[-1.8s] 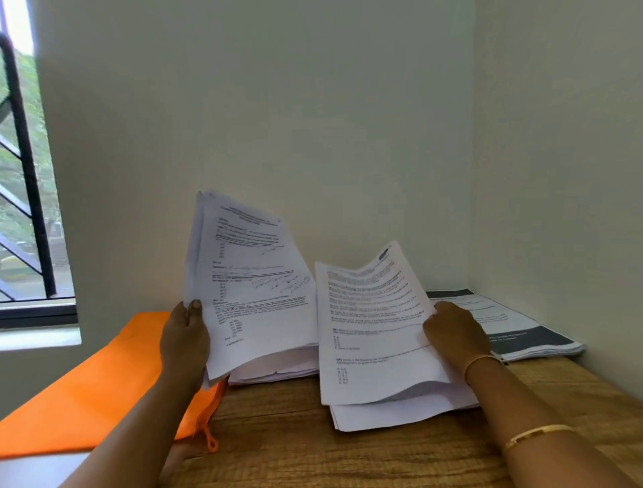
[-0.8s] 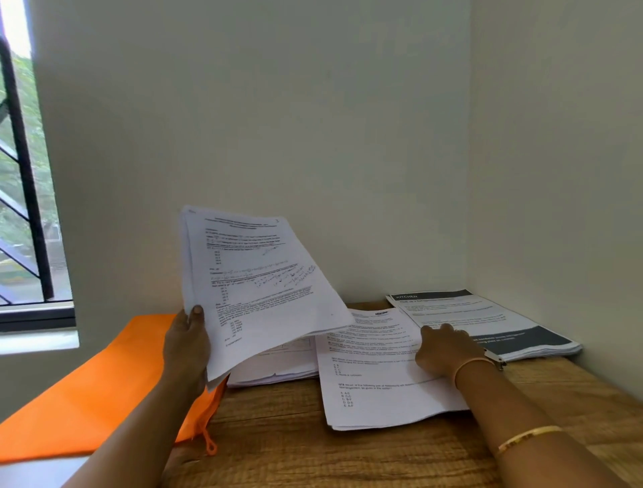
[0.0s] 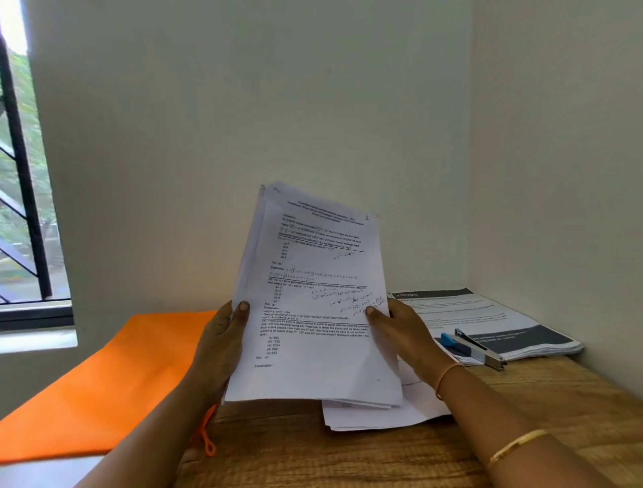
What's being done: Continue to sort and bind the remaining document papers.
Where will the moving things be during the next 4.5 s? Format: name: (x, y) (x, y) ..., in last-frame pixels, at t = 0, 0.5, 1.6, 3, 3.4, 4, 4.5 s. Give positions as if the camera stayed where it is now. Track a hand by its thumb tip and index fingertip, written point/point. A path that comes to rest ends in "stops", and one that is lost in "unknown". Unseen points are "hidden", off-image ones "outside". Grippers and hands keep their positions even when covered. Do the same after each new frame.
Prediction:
stack of printed papers: (313, 300) (316, 299) (235, 291) (310, 298) (313, 300) (259, 293) (244, 289)
printed sheet with handwritten notes: hidden hidden (381, 368) (405, 406) (405, 406) (405, 406) hidden
printed sheet with logo: hidden hidden hidden hidden hidden (385, 346) (377, 365)
left hand: (245, 300)/(260, 301) (244, 301)/(260, 302) (178, 304)/(187, 304) (245, 297)/(259, 301) (244, 298)/(258, 301) (200, 298)/(215, 305) (185, 305)/(196, 303)
right hand: (368, 302)/(364, 307) (372, 304)/(366, 307) (418, 348)/(425, 340) (366, 306)/(365, 309) (374, 304)/(370, 311) (445, 314)/(439, 307) (428, 335)/(428, 334)

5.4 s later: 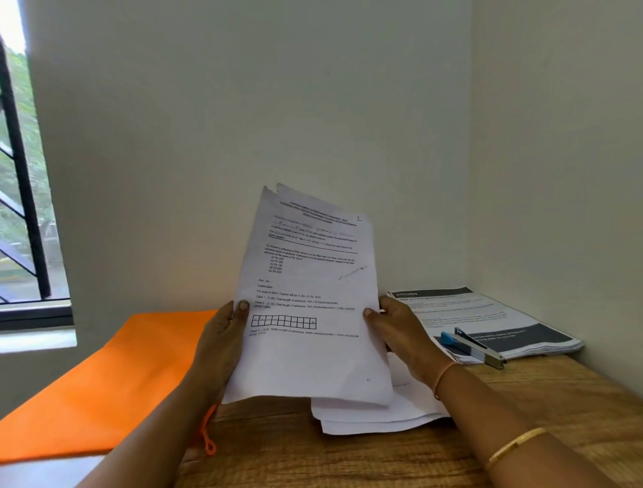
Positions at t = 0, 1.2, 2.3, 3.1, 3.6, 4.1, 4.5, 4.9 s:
stack of printed papers: (309, 300) (369, 365) (341, 278) (339, 290) (337, 271) (343, 290) (328, 334) (328, 335)
left hand: (244, 299)/(262, 302) (324, 348)/(312, 330) (292, 317)/(267, 284) (291, 323)/(285, 302) (293, 326)/(289, 303) (295, 338)/(294, 318) (283, 323)/(282, 312) (282, 327)/(282, 316)
right hand: (366, 304)/(359, 303) (419, 351)/(428, 337) (394, 280)/(397, 271) (388, 300)/(386, 284) (390, 297)/(388, 279) (391, 311)/(386, 294) (377, 339)/(370, 326) (380, 332)/(377, 332)

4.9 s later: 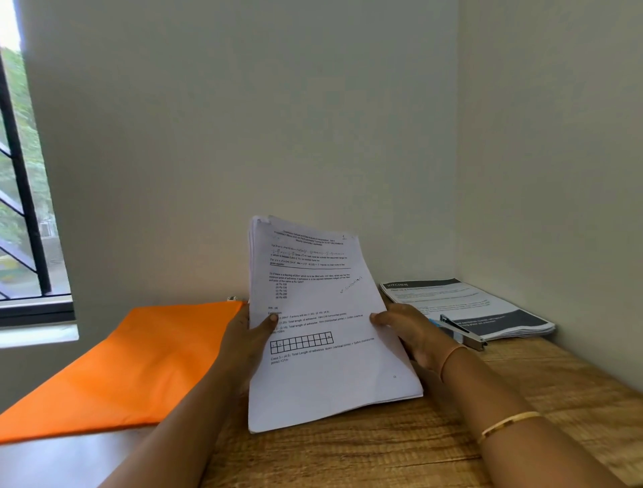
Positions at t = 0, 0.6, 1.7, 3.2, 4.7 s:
stack of printed papers: (321, 322) (323, 324) (326, 360) (330, 364) (328, 367)
left hand: (278, 314)/(278, 304) (279, 314)/(279, 306) (302, 356)/(321, 348) (281, 340)/(271, 296) (280, 319)/(284, 326)
right hand: (369, 318)/(368, 318) (373, 311)/(374, 316) (358, 332)/(362, 325) (382, 319)/(376, 318) (376, 316)/(368, 314)

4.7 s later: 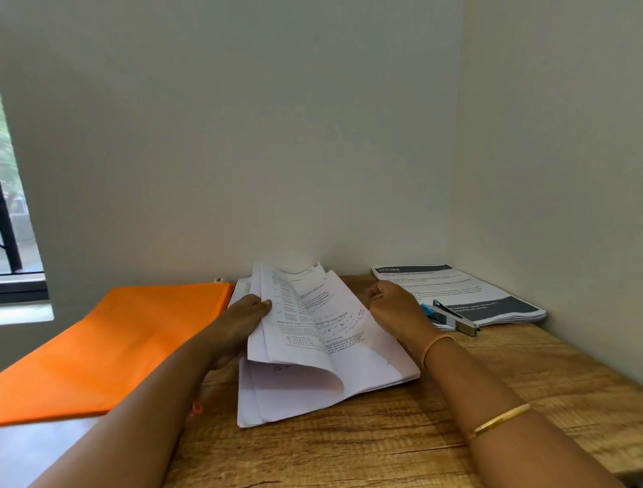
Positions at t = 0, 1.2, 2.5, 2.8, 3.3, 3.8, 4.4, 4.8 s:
left hand: (271, 301)/(275, 308) (272, 325)/(287, 311) (286, 321)/(279, 310) (286, 320)/(278, 309) (285, 321)/(278, 310) (284, 320)/(259, 287) (268, 295)/(287, 287) (262, 291)/(282, 293)
right hand: (370, 300)/(361, 297) (364, 297)/(365, 312) (386, 267)/(375, 285) (382, 267)/(374, 297) (384, 270)/(373, 303) (376, 269)/(368, 302) (322, 288)/(296, 318) (379, 301)/(375, 306)

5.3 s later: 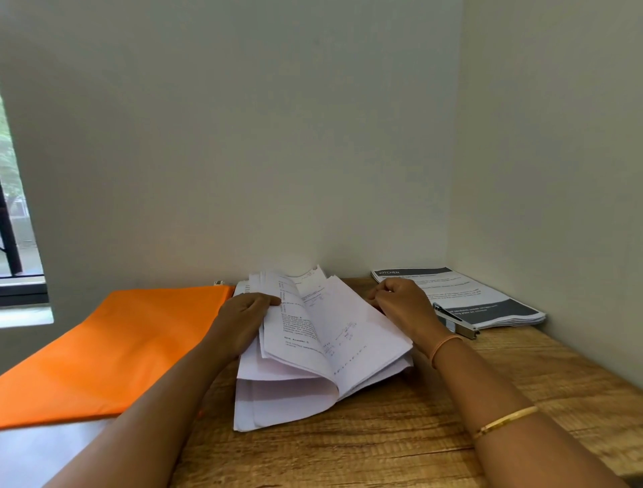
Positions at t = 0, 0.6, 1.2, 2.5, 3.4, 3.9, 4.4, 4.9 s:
left hand: (262, 296)/(281, 296) (271, 295)/(283, 298) (272, 297)/(283, 299) (269, 296)/(284, 297) (278, 306)/(267, 316) (279, 315)/(266, 283) (284, 292)/(281, 318) (280, 310)/(268, 318)
right hand: (379, 293)/(370, 301) (359, 288)/(351, 293) (348, 290)/(345, 296) (342, 302)/(350, 323) (343, 288)/(338, 276) (369, 279)/(358, 285) (315, 303)/(301, 322) (369, 297)/(365, 303)

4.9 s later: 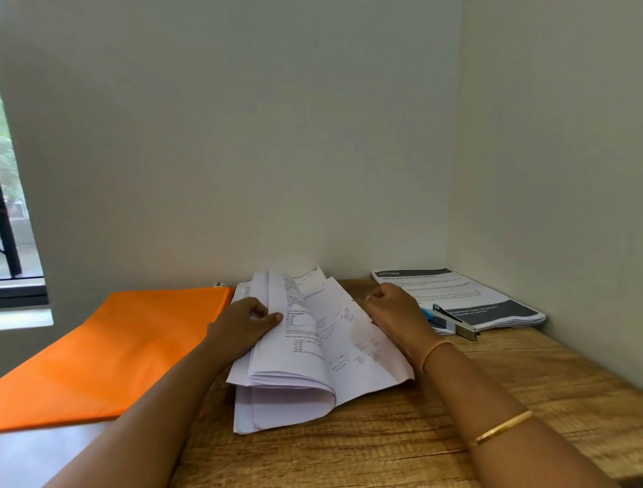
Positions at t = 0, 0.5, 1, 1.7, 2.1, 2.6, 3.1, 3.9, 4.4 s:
stack of printed papers: (313, 354) (314, 355) (308, 352) (288, 353) (321, 350) (332, 355) (324, 286) (324, 241) (325, 255)
left hand: (281, 312)/(268, 319) (279, 315)/(281, 312) (279, 316)/(282, 314) (287, 317)/(263, 282) (293, 276)/(292, 280) (349, 319)/(351, 329) (275, 298)/(246, 280) (266, 270)/(257, 255) (274, 276)/(267, 265)
right hand: (369, 298)/(365, 304) (364, 294)/(359, 298) (351, 287)/(342, 287) (316, 305)/(305, 307) (363, 268)/(342, 291) (362, 312)/(355, 313) (373, 297)/(365, 278) (377, 274)/(375, 256) (384, 260)/(380, 258)

